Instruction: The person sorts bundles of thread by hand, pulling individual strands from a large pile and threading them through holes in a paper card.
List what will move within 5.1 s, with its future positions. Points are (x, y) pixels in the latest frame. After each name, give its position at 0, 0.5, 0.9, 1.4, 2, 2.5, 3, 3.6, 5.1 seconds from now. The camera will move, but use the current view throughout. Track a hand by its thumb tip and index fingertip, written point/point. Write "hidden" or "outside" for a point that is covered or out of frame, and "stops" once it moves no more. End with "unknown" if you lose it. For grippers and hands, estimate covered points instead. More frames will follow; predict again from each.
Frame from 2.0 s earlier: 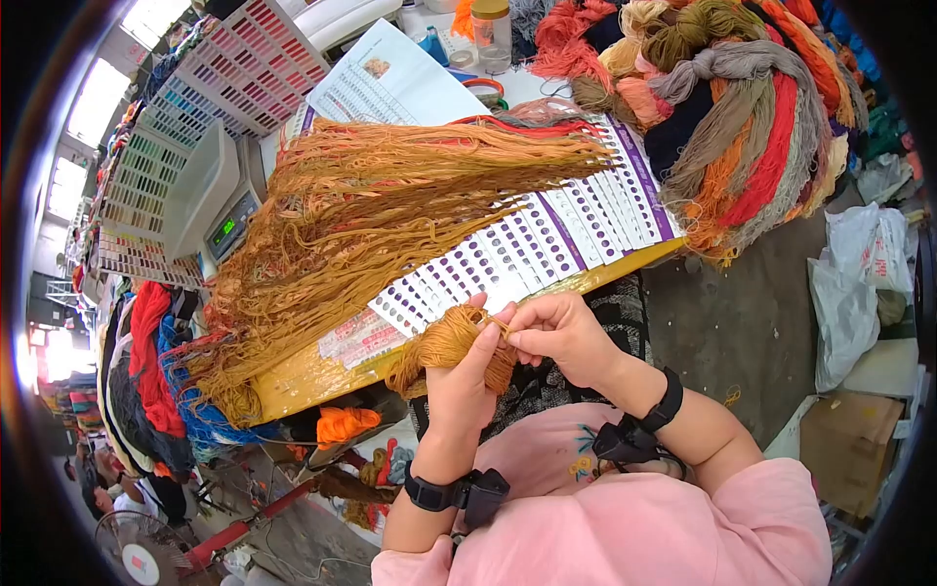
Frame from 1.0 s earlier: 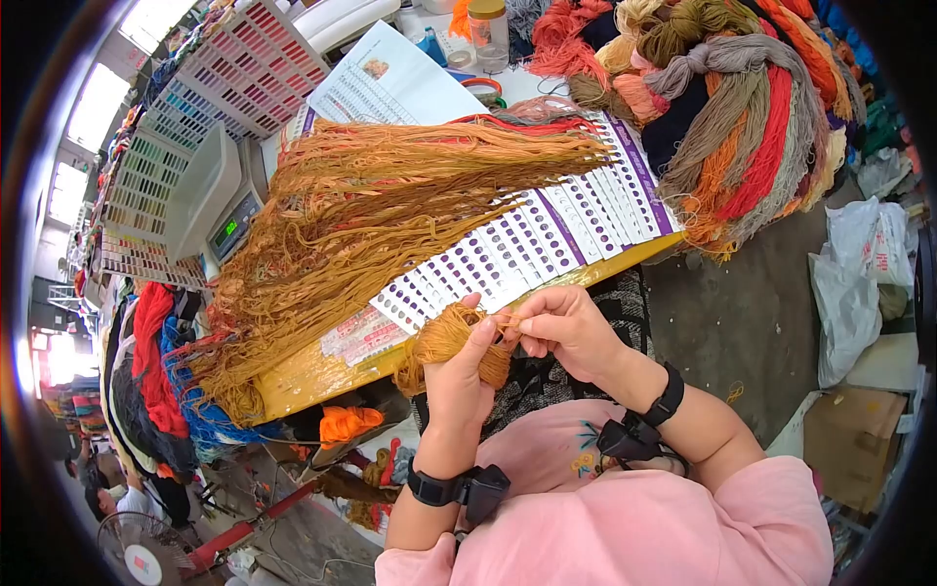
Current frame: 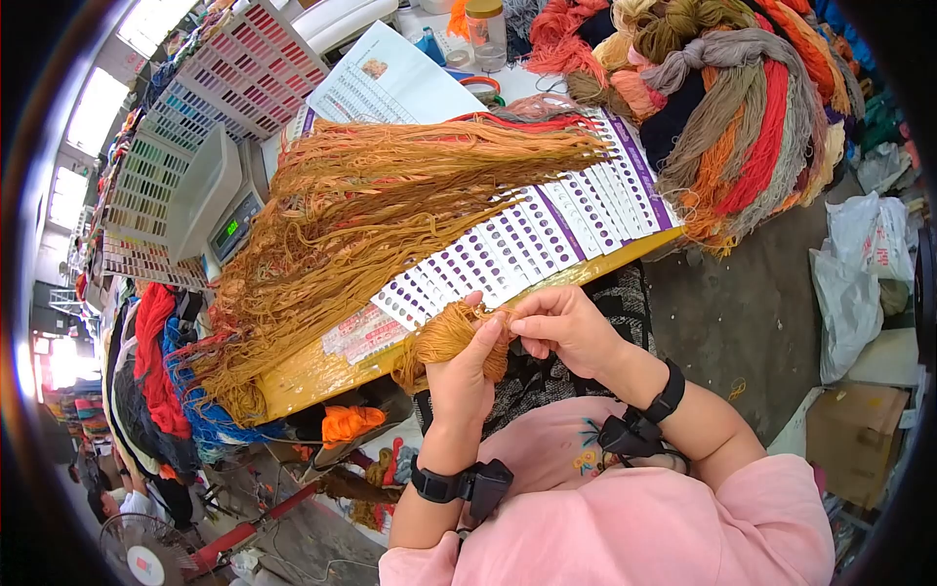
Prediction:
golden-brown thread bundle: (448, 335) (450, 336) (446, 334) (314, 426) (508, 195) (505, 196) (507, 196) (487, 185) (480, 301)
golden-brown thread strand: hidden hidden (510, 309) (610, 220) (676, 160) (665, 163) (662, 170) (643, 175) hidden
left hand: (492, 320)/(475, 296) (496, 322)/(477, 294) (461, 331)/(455, 300) (236, 406)/(246, 386) (544, 190)/(547, 196) (539, 201)/(541, 215) (543, 194)/(547, 201) (517, 181)/(513, 186) (481, 289)/(515, 268)
right hand: (519, 324)/(515, 328) (515, 326)/(513, 333) (554, 300)/(554, 302) (877, 168)/(872, 161) (565, 170)/(568, 175) (557, 179)/(561, 176) (560, 201)/(557, 183) (555, 202)/(554, 176) (524, 290)/(521, 295)

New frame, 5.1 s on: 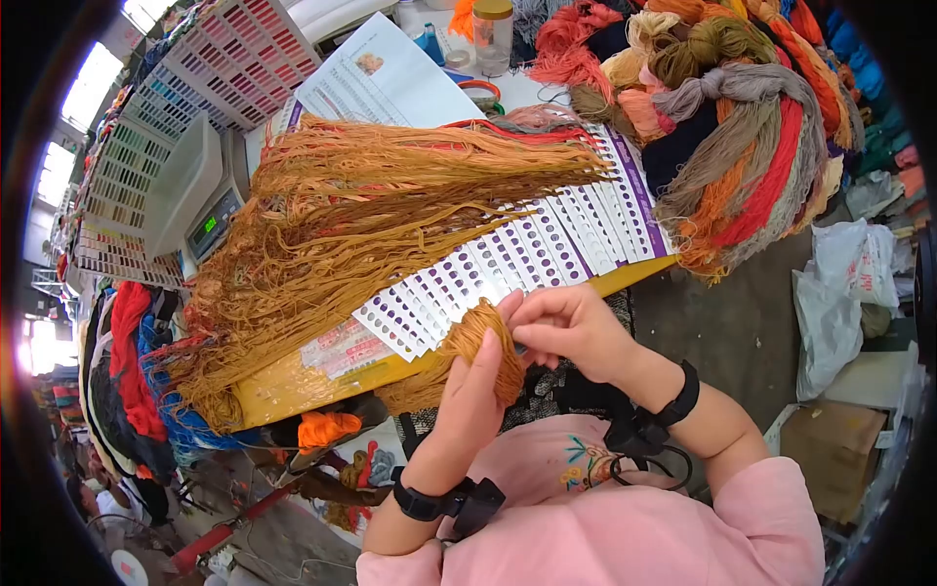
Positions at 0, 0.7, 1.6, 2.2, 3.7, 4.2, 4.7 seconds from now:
golden-brown thread bundle: (477, 337) (458, 343) (464, 337) (306, 414) (518, 190) (289, 330) (480, 298)
golden-brown thread strand: hidden hidden hidden (671, 277) (645, 212) (406, 252) hidden
left hand: (480, 327)/(514, 302) (481, 326)/(502, 309) (497, 325)/(504, 310) (241, 387)/(243, 390) (547, 191)/(560, 187) (252, 250)/(262, 243) (468, 260)/(520, 264)
right hand: (524, 328)/(520, 332) (516, 336)/(508, 339) (520, 330)/(517, 335) (828, 237)/(824, 236) (580, 203)/(575, 195) (562, 222)/(566, 192) (517, 285)/(513, 291)

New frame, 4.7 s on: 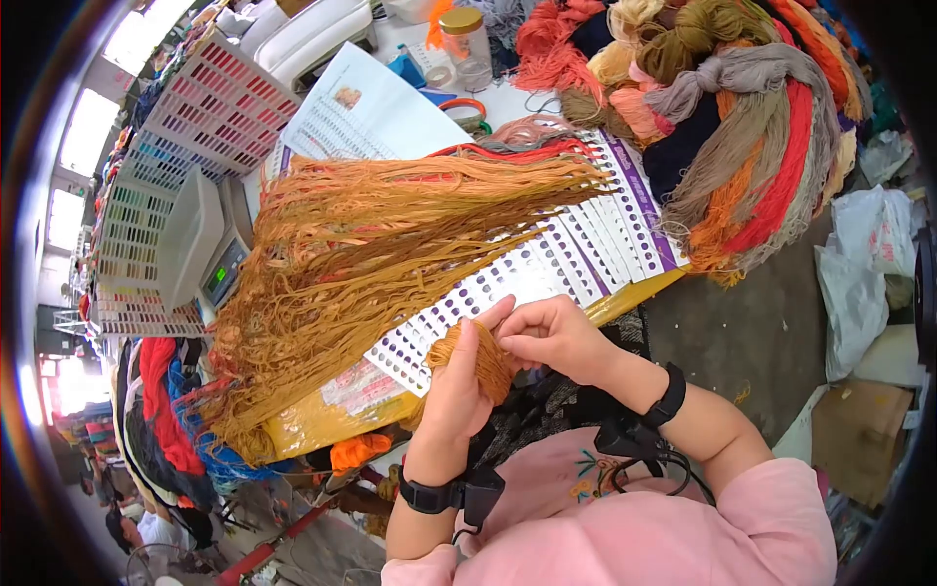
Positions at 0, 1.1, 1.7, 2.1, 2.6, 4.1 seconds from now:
golden-brown thread bundle: (471, 352) (433, 370) (335, 421) (527, 227) (527, 222) (461, 385)
left hand: (455, 317)/(511, 309) (461, 353)/(486, 339) (280, 378)/(297, 358) (572, 229)/(574, 233) (563, 226)/(564, 230) (454, 354)/(503, 338)
right hand: (507, 337)/(504, 342) (505, 363)/(505, 367) (824, 186)/(819, 174) (588, 214)/(589, 213) (579, 238)/(580, 222) (505, 364)/(501, 372)

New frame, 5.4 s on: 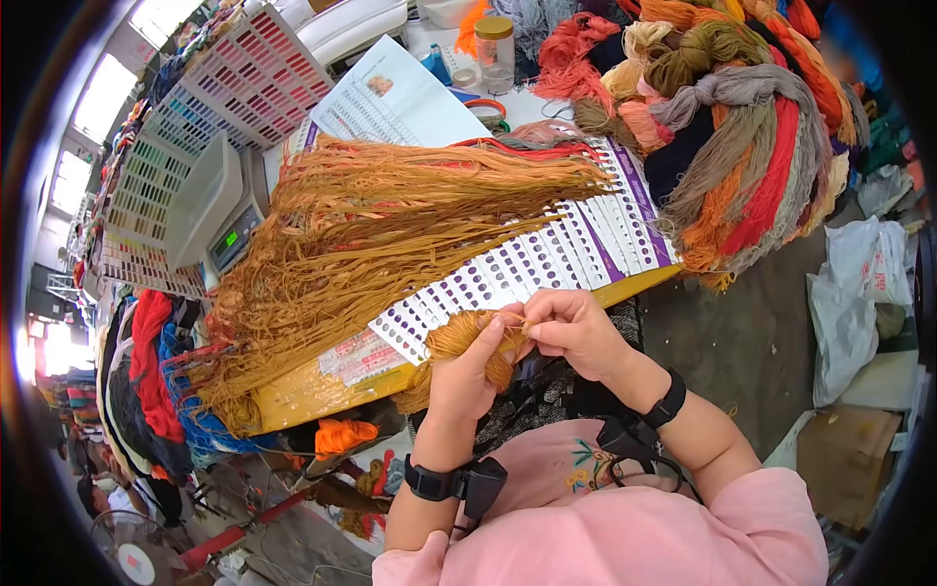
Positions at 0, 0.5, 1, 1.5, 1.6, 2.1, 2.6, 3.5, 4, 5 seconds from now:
golden-brown thread bundle: (461, 338) (347, 396) (344, 345) (552, 210) (553, 208) (550, 206) (535, 201) (383, 341) (467, 346) (451, 346)
golden-brown thread strand: hidden (708, 268) (753, 277) (701, 201) (698, 210) (688, 216) (679, 216) hidden hidden hidden
left hand: (494, 319)/(511, 312) (273, 367)/(278, 354) (269, 290)/(274, 276) (588, 214)/(587, 216) (591, 218)/(589, 221) (583, 206)/(585, 212) (557, 193)/(563, 192) (352, 283)/(370, 275) (457, 315)/(507, 303) (478, 329)/(491, 317)
right hand: (533, 328)/(531, 330) (838, 235)/(832, 230) (870, 244)/(871, 240) (615, 196)/(616, 192) (609, 203)/(611, 200) (596, 230)/(595, 204) (597, 228)/(598, 204) (589, 231)/(592, 208) (509, 333)/(505, 339) (517, 335)/(517, 336)

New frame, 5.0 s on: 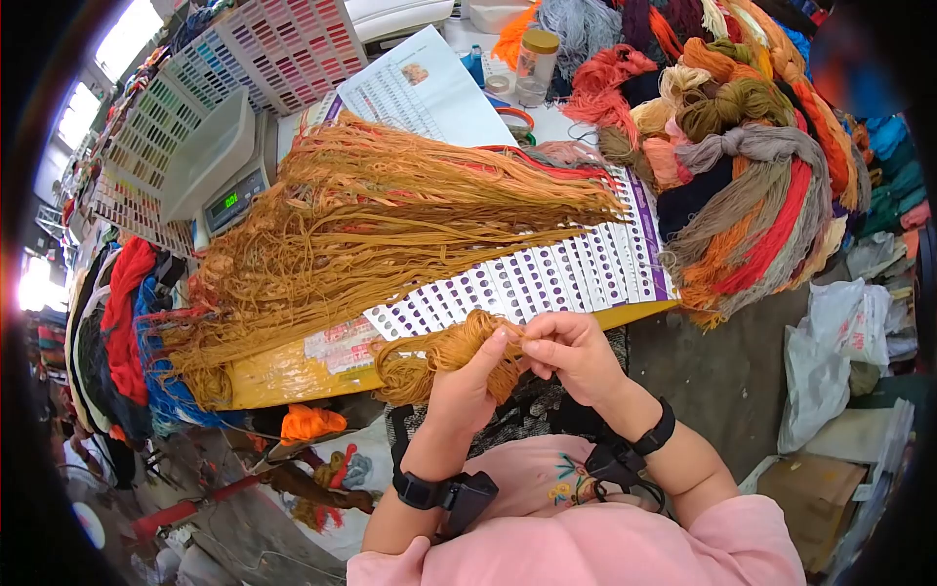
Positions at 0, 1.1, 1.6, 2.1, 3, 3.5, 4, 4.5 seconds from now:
golden-brown thread bundle: (466, 346) (575, 220) (577, 220) (578, 216) (516, 324) (491, 324) (491, 321) (469, 319)
left hand: (496, 332)/(509, 322) (609, 237)/(608, 243) (605, 231)/(606, 237) (610, 231)/(605, 234) (512, 281)/(556, 283) (528, 310)/(546, 303) (530, 313)/(537, 302) (445, 301)/(453, 302)
right hand: (535, 343)/(534, 344) (624, 234)/(628, 234) (620, 246)/(622, 228) (625, 240)/(628, 226) (547, 318)/(543, 325) (561, 320)/(549, 325) (564, 323)/(557, 328) (649, 301)/(650, 303)

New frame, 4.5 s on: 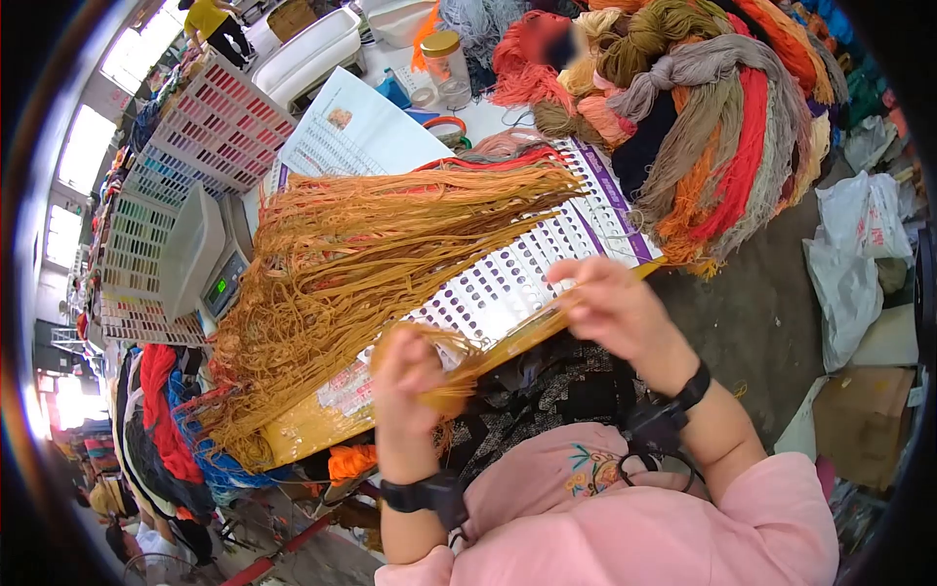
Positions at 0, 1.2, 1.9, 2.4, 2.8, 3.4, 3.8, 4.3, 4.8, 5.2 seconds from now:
golden-brown thread bundle: (422, 352) (546, 207) (525, 206) (420, 271) (391, 371) (484, 364) (499, 361) (478, 359) (469, 357) (467, 357)
golden-brown thread strand: (520, 328) (588, 188) (652, 215) (490, 223) hidden hidden hidden hidden hidden hidden
left hand: (395, 341)/(401, 341) (579, 213)/(581, 224) (553, 198)/(558, 197) (385, 204)/(388, 215) (353, 317)/(365, 305) (483, 327)/(522, 309) (492, 325)/(535, 308) (503, 331)/(517, 318) (495, 334)/(515, 319) (490, 329)/(512, 323)
right hand: (593, 290)/(594, 291) (595, 192)/(601, 187) (591, 212)/(589, 202) (582, 225)/(585, 197) (589, 245)/(596, 204) (535, 335)/(529, 338) (532, 334)/(526, 344) (544, 325)/(536, 332) (540, 325)/(530, 333) (522, 335)/(517, 341)

